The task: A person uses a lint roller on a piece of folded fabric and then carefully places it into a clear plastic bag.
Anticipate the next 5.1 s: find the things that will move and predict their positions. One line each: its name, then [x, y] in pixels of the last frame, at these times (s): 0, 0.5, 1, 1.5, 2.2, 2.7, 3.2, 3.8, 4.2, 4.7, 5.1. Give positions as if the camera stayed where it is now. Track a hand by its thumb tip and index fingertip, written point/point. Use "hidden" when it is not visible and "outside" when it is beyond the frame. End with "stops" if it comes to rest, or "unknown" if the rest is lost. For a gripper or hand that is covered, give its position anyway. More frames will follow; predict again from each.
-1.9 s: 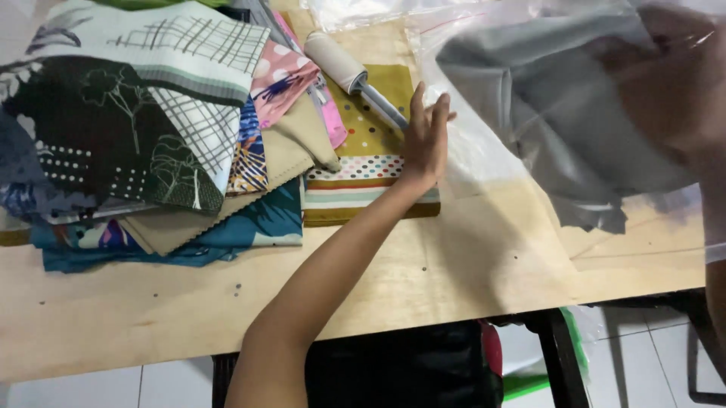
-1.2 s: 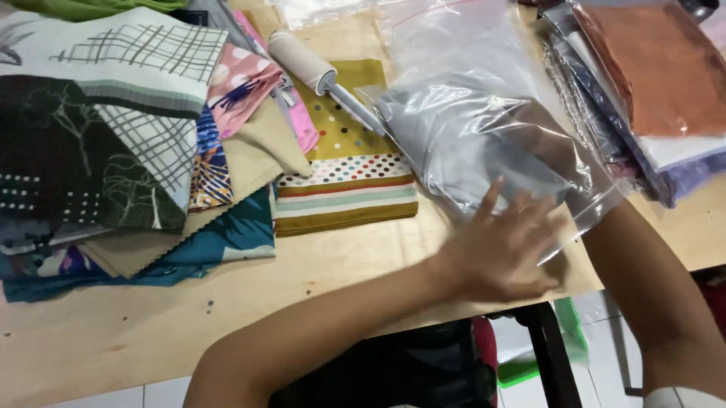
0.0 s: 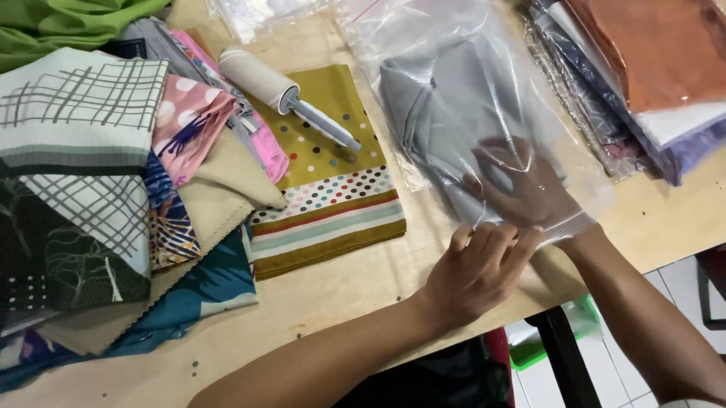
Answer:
folded gray fabric: [459, 122] [468, 123] [454, 132] [458, 137] [471, 129] [489, 121] [487, 124] [473, 124] [469, 126] [461, 122] [466, 121]
clear plastic zip bag: [479, 136] [484, 138] [469, 142] [469, 148] [483, 140] [496, 132] [494, 135] [480, 135] [473, 141] [461, 137] [464, 136]
left hand: [501, 238]/[533, 228] [506, 242]/[524, 239] [483, 242]/[523, 215] [520, 253]/[543, 223] [469, 246]/[484, 218] [468, 246]/[462, 204] [481, 242]/[494, 202] [455, 226]/[479, 193] [472, 226]/[493, 204] [477, 234]/[490, 206] [475, 239]/[493, 210]
right hand: [469, 156]/[484, 114] [455, 169]/[465, 149] [469, 148]/[456, 129] [479, 219]/[477, 167] [533, 202]/[552, 165] [490, 211]/[571, 139] [482, 227]/[500, 193] [469, 165]/[460, 161] [427, 122]/[428, 92] [376, 125]/[391, 100] [450, 95]/[412, 77]

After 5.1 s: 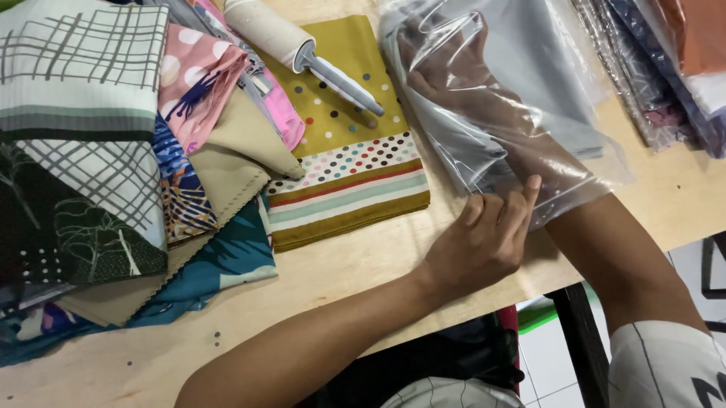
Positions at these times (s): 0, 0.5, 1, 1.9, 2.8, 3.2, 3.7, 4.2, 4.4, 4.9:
folded gray fabric: [501, 79] [488, 79] [494, 82] [502, 83] [505, 90] [507, 88] [498, 87] [492, 91] [494, 95] [485, 94]
left hand: [515, 210]/[538, 179] [509, 207]/[536, 182] [509, 215]/[533, 192] [519, 226]/[553, 209] [529, 228]/[559, 211] [515, 232]/[557, 212] [535, 244]/[574, 218] [528, 225]/[566, 216] [530, 228]/[569, 216] [540, 244]/[577, 227]
right hand: [484, 49]/[444, 27] [462, 70]/[467, 24] [497, 146]/[500, 83] [513, 213]/[503, 140] [517, 203]/[514, 158] [503, 200]/[477, 161] [469, 206]/[466, 148] [541, 205]/[535, 199] [559, 186]/[572, 165] [554, 155]/[596, 126]

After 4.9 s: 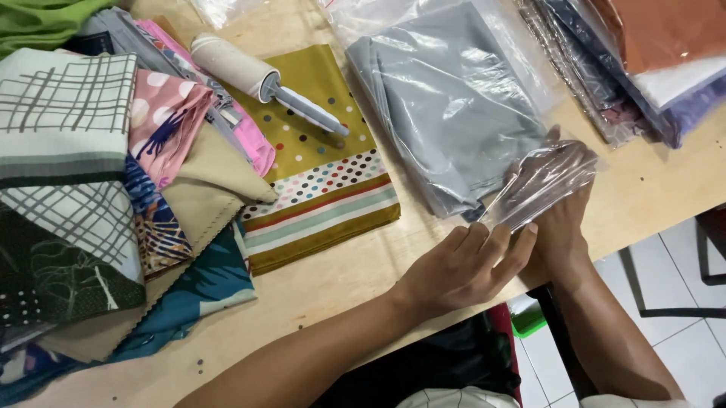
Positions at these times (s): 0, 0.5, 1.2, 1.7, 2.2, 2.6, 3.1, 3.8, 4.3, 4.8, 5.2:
left hand: [500, 246]/[532, 228] [502, 258]/[533, 233] [504, 252]/[530, 235] [488, 234]/[513, 220] [498, 245]/[516, 228] [504, 245]/[513, 222] [494, 235]/[514, 217] [497, 239]/[520, 222] [498, 237]/[505, 214] [494, 245]/[497, 204] [489, 251]/[500, 206]
right hand: [518, 160]/[551, 130] [531, 162]/[538, 129] [537, 155]/[539, 133] [553, 159]/[543, 119] [462, 227]/[443, 183] [442, 169]/[426, 139] [386, 126]/[365, 96] [365, 99]/[353, 70] [445, 192]/[420, 169] [456, 227]/[435, 201] [467, 226]/[445, 198]

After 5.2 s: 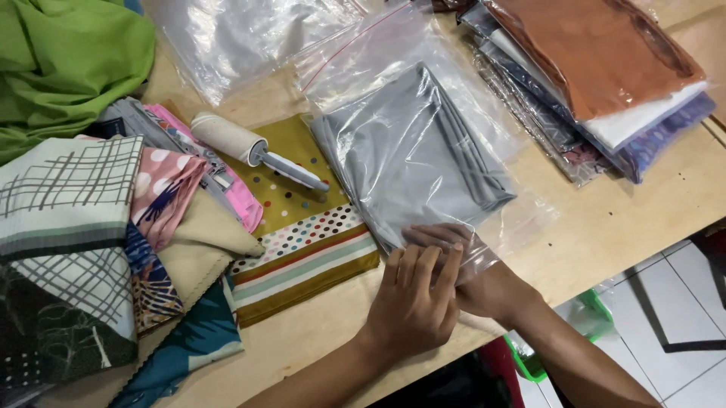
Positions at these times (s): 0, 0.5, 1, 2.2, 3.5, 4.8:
right hand: [429, 270]/[409, 245] [427, 287]/[407, 262] [428, 289]/[407, 263] [431, 278]/[412, 255] [441, 273]/[425, 265] [435, 277]/[424, 244]

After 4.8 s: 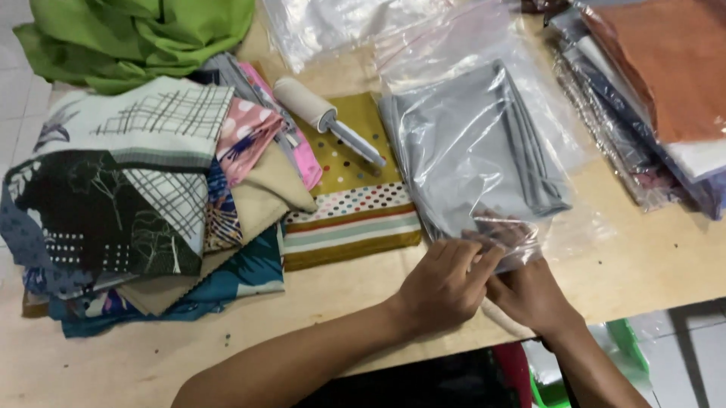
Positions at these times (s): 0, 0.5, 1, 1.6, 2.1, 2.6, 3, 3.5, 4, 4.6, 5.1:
left hand: [483, 271]/[501, 248] [489, 282]/[509, 256] [469, 281]/[489, 245] [483, 274]/[492, 255] [484, 285]/[495, 265] [480, 276]/[498, 258] [478, 274]/[493, 254] [475, 274]/[492, 251] [453, 293]/[477, 276] [449, 287]/[449, 284] [451, 276]/[459, 270]
right hand: [473, 265]/[468, 231] [466, 284]/[453, 235] [521, 273]/[516, 229] [469, 276]/[453, 230] [470, 280]/[453, 217] [459, 260]/[440, 227] [492, 265]/[483, 228] [501, 260]/[496, 225] [541, 287]/[534, 276] [457, 304]/[458, 281] [465, 281]/[466, 270]

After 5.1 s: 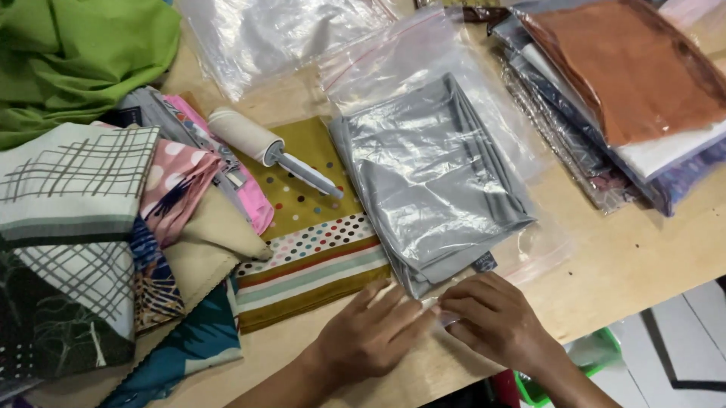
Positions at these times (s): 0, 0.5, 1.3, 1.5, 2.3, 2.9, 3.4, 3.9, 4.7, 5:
left hand: [425, 322]/[432, 313] [422, 314]/[420, 314] [419, 313]/[420, 311] [415, 310]/[413, 317] [411, 312]/[417, 310] [415, 310]/[423, 307] [419, 309]/[432, 284] [431, 318]/[420, 321] [440, 321]/[435, 324] [439, 316]/[433, 320]
right hand: [441, 320]/[440, 307] [446, 316]/[440, 305] [442, 318]/[442, 303] [447, 314]/[443, 306] [437, 320]/[438, 301] [451, 307]/[457, 297] [455, 309]/[458, 294] [448, 318]/[448, 307] [452, 330]/[458, 320] [446, 322]/[448, 310]

